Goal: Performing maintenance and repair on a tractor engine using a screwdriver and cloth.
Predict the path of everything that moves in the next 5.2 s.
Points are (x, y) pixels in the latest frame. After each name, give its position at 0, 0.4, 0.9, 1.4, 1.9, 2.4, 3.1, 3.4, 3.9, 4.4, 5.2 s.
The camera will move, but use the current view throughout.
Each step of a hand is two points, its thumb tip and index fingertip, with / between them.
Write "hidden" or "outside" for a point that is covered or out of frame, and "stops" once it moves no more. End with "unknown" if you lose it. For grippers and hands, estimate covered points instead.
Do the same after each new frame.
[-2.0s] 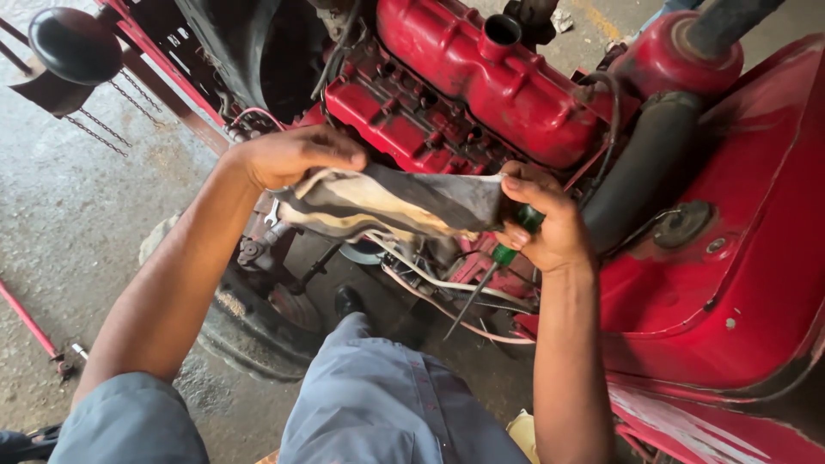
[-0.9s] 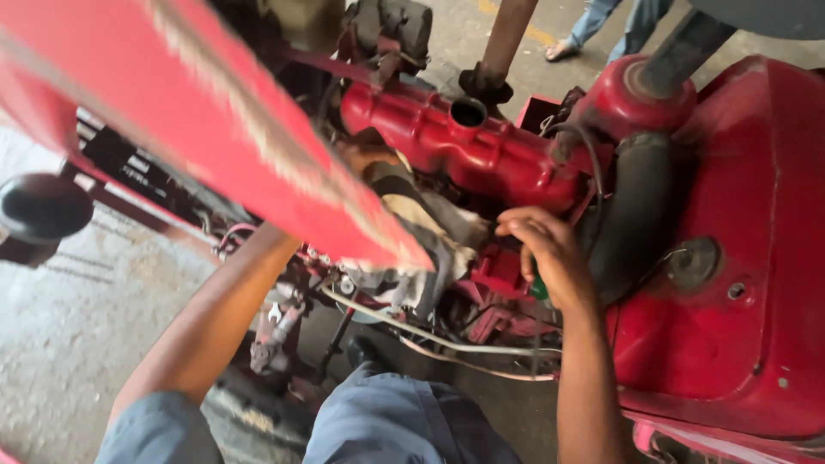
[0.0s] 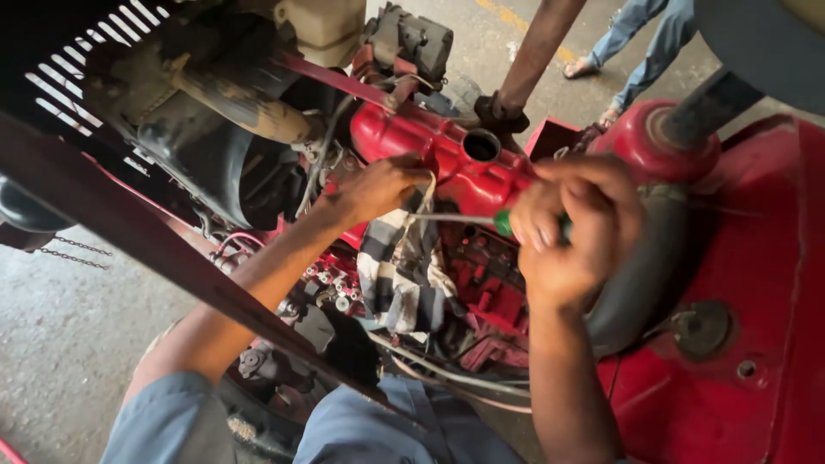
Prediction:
striped cloth rag: (402, 264) (408, 262) (418, 253) (418, 248) (424, 253) (428, 250) (433, 262) (440, 267) (438, 280) (431, 276) (435, 268)
green-handled screwdriver: (490, 222) (558, 229) (497, 176) (447, 164) (448, 178) (454, 177) (506, 174) (534, 187) (501, 188) hidden hidden
left hand: (414, 194)/(431, 184) (432, 188)/(451, 184) (424, 176)/(433, 174) (418, 171)/(415, 157) (431, 166)/(429, 162) (423, 180)/(420, 170) (430, 222)/(424, 218) (435, 232)/(430, 222) (441, 230)/(436, 221) (436, 218)/(434, 217) (432, 213)/(431, 205)
right hand: (583, 189)/(550, 185) (712, 218)/(678, 195) (549, 148)/(524, 146) (461, 141)/(441, 152) (458, 132)/(442, 139) (463, 142)/(448, 149) (550, 137)/(532, 143) (588, 157)/(566, 162) (537, 141)/(517, 151) (426, 133)/(412, 140) (399, 103)/(388, 119)

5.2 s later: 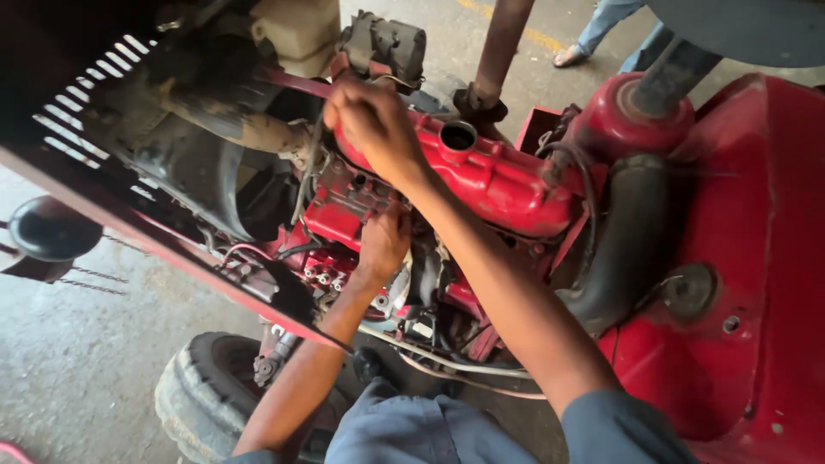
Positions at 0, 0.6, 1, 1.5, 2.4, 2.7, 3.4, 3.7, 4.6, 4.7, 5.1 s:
striped cloth rag: (415, 271) (417, 270) (407, 285) (417, 261) (370, 257) (363, 262) (336, 243) (328, 238) (327, 259) stops
green-handled screwdriver: hidden hidden hidden (522, 202) (451, 291) (429, 287) (452, 269) (493, 234) (370, 176) (345, 184) hidden
left hand: (406, 218)/(405, 210) (407, 219)/(405, 210) (410, 228)/(402, 210) (395, 244)/(394, 237) (340, 262)/(333, 259) (343, 225)/(348, 215) (351, 201)/(346, 205) (337, 192)/(342, 181) (349, 187)/(346, 180) (348, 187)/(344, 182) (340, 207)/(339, 196)
right hand: (344, 118)/(336, 134) (387, 139)/(371, 144) (293, 159)/(286, 164) (675, 132)/(646, 162) (400, 212)/(399, 209) (397, 210)/(394, 215) (462, 166)/(437, 173) (624, 114)/(574, 139) (380, 112)/(366, 117) (343, 115)/(329, 116) (263, 107)/(249, 111)

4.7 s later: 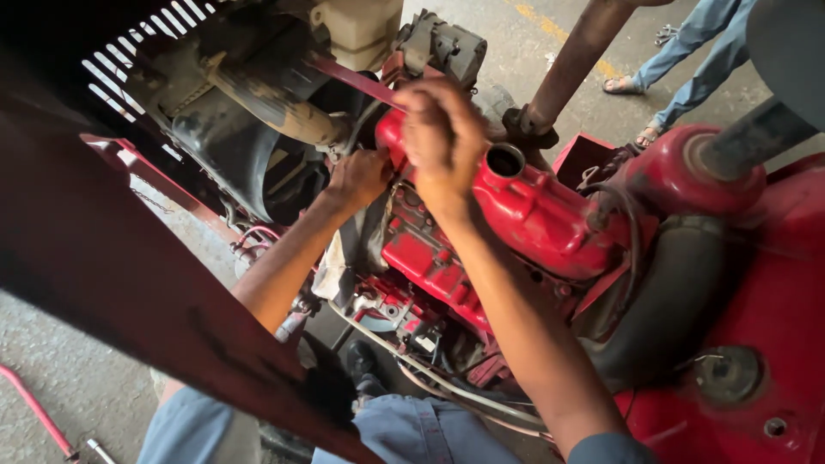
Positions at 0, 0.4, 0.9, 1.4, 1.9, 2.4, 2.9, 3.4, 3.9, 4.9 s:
striped cloth rag: (355, 238) (352, 242) (362, 218) (368, 217) (370, 230) (363, 228) (356, 231) (360, 217) (363, 220) (355, 217)
green-handled screwdriver: (405, 170) hidden hidden hidden (421, 134) (438, 139) (458, 144) (480, 151) (449, 162) (429, 151)
left hand: (387, 170)/(385, 165) (376, 189)/(376, 178) (391, 165)/(391, 160) (376, 154)/(375, 144) (391, 179)/(389, 165) (378, 158)/(369, 152) (383, 166)/(376, 154) (376, 154)/(364, 152) (379, 157)/(363, 151) (377, 169)/(372, 166)
right hand: (418, 100)/(403, 98) (334, 77)/(320, 78) (358, 121)/(348, 128) (348, 116)/(338, 121) (438, 64)/(415, 70) (367, 95)/(354, 99) (320, 65)/(315, 79) (544, 36)/(552, 79) (481, 95)/(461, 103) (460, 83)/(437, 92)

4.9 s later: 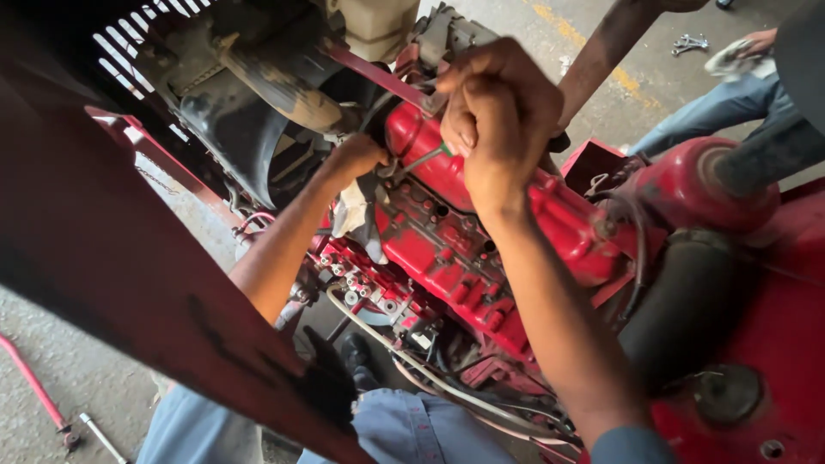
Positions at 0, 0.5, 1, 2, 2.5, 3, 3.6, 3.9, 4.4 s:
striped cloth rag: (361, 209) (362, 207) (364, 208) (350, 213) (351, 217) (354, 210) (364, 206) (372, 204) (375, 241)
green-handled screwdriver: (441, 150) (450, 153) (447, 166) (439, 138) (407, 145) (387, 141) (499, 153) (527, 162) (470, 159)
left hand: (386, 161)/(382, 159) (390, 160)/(389, 155) (384, 150)/(381, 147) (381, 169)/(387, 166) (385, 161)/(383, 148) (387, 154)/(387, 142) (387, 158)/(388, 156) (387, 153)/(396, 128) (386, 206)/(410, 188)
right hand: (480, 79)/(455, 87) (495, 87)/(474, 93) (489, 110)/(469, 116) (486, 61)/(456, 67) (416, 71)/(400, 68) (381, 88)/(362, 93) (577, 52)/(544, 61) (634, 71)/(597, 77) (529, 85)/(499, 91)

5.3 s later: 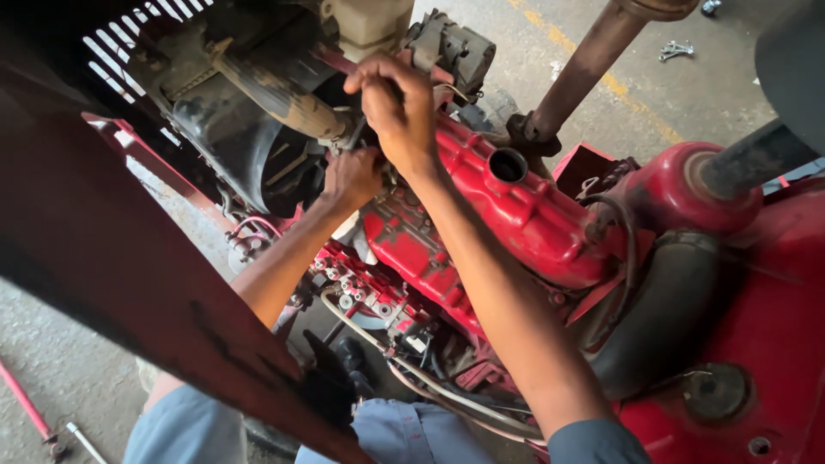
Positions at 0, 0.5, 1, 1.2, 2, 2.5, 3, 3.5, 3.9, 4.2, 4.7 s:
green-handled screwdriver: hidden hidden (427, 160) (445, 156) (406, 154) hidden hidden hidden (407, 177) hidden hidden
left hand: (378, 170)/(381, 159) (392, 191)/(395, 174) (392, 164)/(388, 160) (387, 166)/(384, 158) (388, 178)/(388, 171) (395, 179)/(394, 170) (394, 186)/(387, 177) (393, 179)/(388, 171) (392, 183)/(387, 181) (400, 195)/(395, 185) (404, 194)/(396, 186)
right hand: (369, 86)/(352, 90) (385, 123)/(366, 126) (451, 106)/(432, 109) (486, 97)/(461, 100) (425, 94)/(411, 87) (373, 99)/(356, 101) (383, 114)/(366, 120) (383, 116)/(364, 120) (406, 117)/(390, 124) (372, 121)/(357, 126) (393, 109)/(377, 116)

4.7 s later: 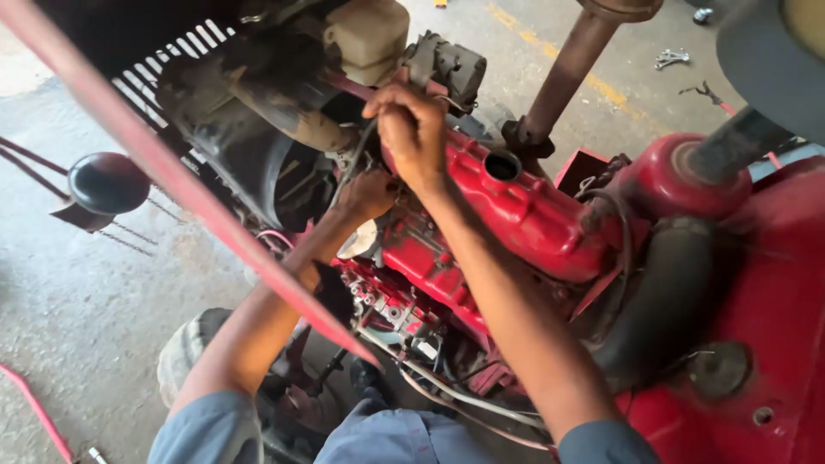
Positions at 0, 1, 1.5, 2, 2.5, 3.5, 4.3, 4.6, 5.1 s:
striped cloth rag: (361, 238) (380, 203) (366, 255) (363, 245) (361, 243) (362, 239) (357, 232) (351, 232) (324, 237)
green-handled screwdriver: hidden (408, 150) (407, 157) (407, 164) (406, 170) hidden hidden hidden hidden
left hand: (404, 195)/(397, 188) (397, 226)/(397, 197) (405, 214)/(393, 204) (394, 197)/(393, 189) (386, 186)/(382, 178) (383, 190)/(385, 179) (380, 174)/(376, 164) (318, 161)/(324, 155) (343, 188)/(346, 174)
right hand: (386, 107)/(372, 114) (408, 76)/(389, 90) (360, 122)/(347, 129) (374, 99)/(361, 109) (388, 98)/(373, 107) (327, 82)/(316, 94) (320, 70)/(307, 78) (290, 148)/(284, 155) (245, 61)/(240, 80)

